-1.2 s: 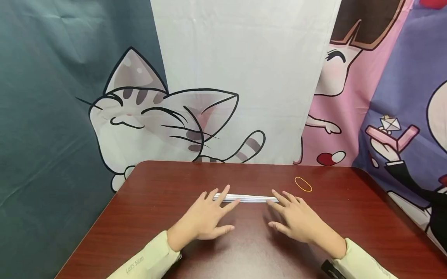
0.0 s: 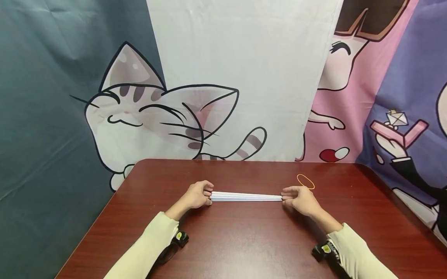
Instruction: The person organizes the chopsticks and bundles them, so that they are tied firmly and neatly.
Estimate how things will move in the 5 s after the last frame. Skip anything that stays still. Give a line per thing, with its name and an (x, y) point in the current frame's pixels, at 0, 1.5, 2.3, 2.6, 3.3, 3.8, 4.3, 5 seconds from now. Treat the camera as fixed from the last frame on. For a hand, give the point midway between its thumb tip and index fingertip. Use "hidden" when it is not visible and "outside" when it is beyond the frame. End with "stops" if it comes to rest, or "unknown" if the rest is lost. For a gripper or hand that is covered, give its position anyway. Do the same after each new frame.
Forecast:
bundle of white chopsticks: (247, 197) (246, 207) (247, 208) (247, 209) (248, 210) (248, 207) (248, 197) (248, 185)
left hand: (212, 197) (212, 208) (210, 213) (209, 214) (208, 215) (209, 211) (213, 200) (214, 188)
right hand: (282, 198) (280, 209) (280, 214) (280, 214) (282, 215) (280, 213) (282, 203) (281, 180)

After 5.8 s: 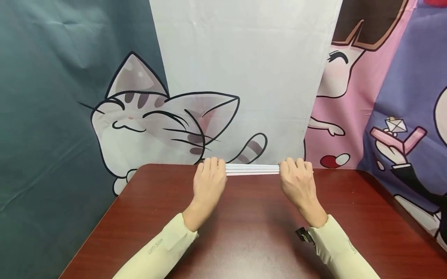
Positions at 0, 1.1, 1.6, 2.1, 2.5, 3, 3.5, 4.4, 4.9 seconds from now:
bundle of white chopsticks: (253, 170) (256, 152) (249, 155) (254, 160) (257, 158) (253, 160) (252, 158) (250, 154) (247, 151)
left hand: (219, 169) (230, 143) (222, 146) (228, 152) (232, 152) (226, 153) (229, 151) (227, 148) (221, 146)
right hand: (286, 167) (284, 144) (272, 149) (277, 153) (281, 151) (268, 153) (268, 150) (261, 151) (320, 147)

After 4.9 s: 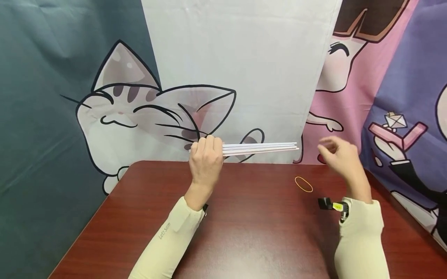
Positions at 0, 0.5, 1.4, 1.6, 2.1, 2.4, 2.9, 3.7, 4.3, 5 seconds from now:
bundle of white chopsticks: (244, 149) (244, 148) (244, 148) (243, 148) (243, 149) (245, 152) (251, 157) (255, 161) (251, 157) (244, 151)
yellow rubber band: (303, 184) (303, 184) (300, 166) (301, 161) (298, 149) (297, 141) (278, 152) (275, 154) (275, 163) (271, 155)
left hand: (217, 143) (217, 143) (219, 144) (219, 145) (218, 145) (219, 147) (224, 151) (231, 155) (224, 153) (219, 148)
right hand: (319, 144) (309, 178) (304, 164) (303, 156) (298, 149) (289, 148) (274, 159) (270, 166) (266, 170) (272, 157)

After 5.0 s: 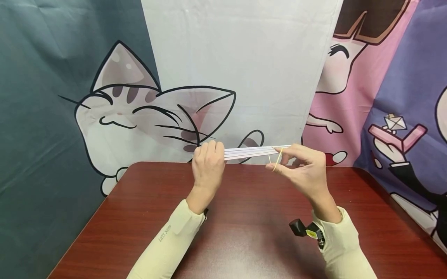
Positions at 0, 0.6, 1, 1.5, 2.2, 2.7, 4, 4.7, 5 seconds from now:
bundle of white chopsticks: (244, 153) (242, 149) (245, 151) (247, 155) (249, 156) (251, 159) (242, 148) (247, 156) (250, 157)
yellow rubber band: (276, 160) (283, 151) (285, 148) (285, 154) (284, 158) (282, 163) (284, 151) (288, 156) (286, 156)
left hand: (219, 150) (215, 146) (216, 146) (218, 146) (219, 149) (222, 151) (210, 144) (215, 145) (217, 146)
right hand: (272, 159) (284, 142) (286, 141) (277, 152) (276, 160) (277, 167) (285, 145) (280, 154) (280, 158)

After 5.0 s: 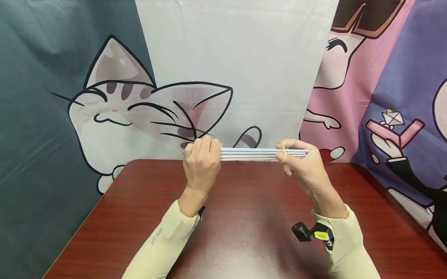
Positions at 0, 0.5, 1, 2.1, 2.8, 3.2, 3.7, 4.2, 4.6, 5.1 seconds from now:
bundle of white chopsticks: (247, 154) (243, 150) (244, 153) (255, 163) (256, 165) (257, 166) (262, 172) (269, 178) (262, 171) (265, 173)
yellow rubber band: (283, 153) (275, 148) (273, 152) (278, 165) (273, 165) (274, 167) (280, 170) (275, 171) (271, 172) (270, 173)
left hand: (213, 143) (211, 143) (210, 145) (225, 153) (226, 156) (227, 156) (237, 160) (241, 163) (234, 159) (239, 163)
right hand: (277, 155) (282, 149) (282, 154) (282, 168) (274, 168) (275, 169) (268, 175) (267, 179) (276, 176) (268, 177)

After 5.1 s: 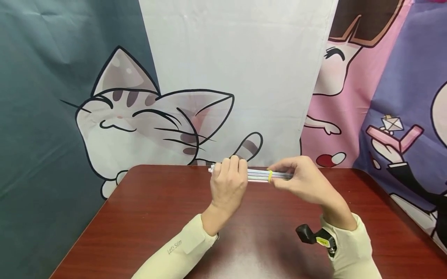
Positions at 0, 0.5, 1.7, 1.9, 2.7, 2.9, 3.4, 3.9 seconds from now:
bundle of white chopsticks: (266, 176) (260, 166) (254, 163) (254, 163) (260, 160) (259, 160) (260, 162) (251, 168)
yellow rubber band: (270, 176) (256, 166) (253, 163) (254, 163) (262, 159) (261, 159) (262, 162) (251, 168)
left hand: (241, 166) (230, 159) (229, 157) (226, 156) (229, 159) (230, 160) (236, 166) (228, 170)
right hand: (269, 181) (289, 168) (281, 163) (282, 161) (287, 158) (285, 158) (285, 160) (274, 170)

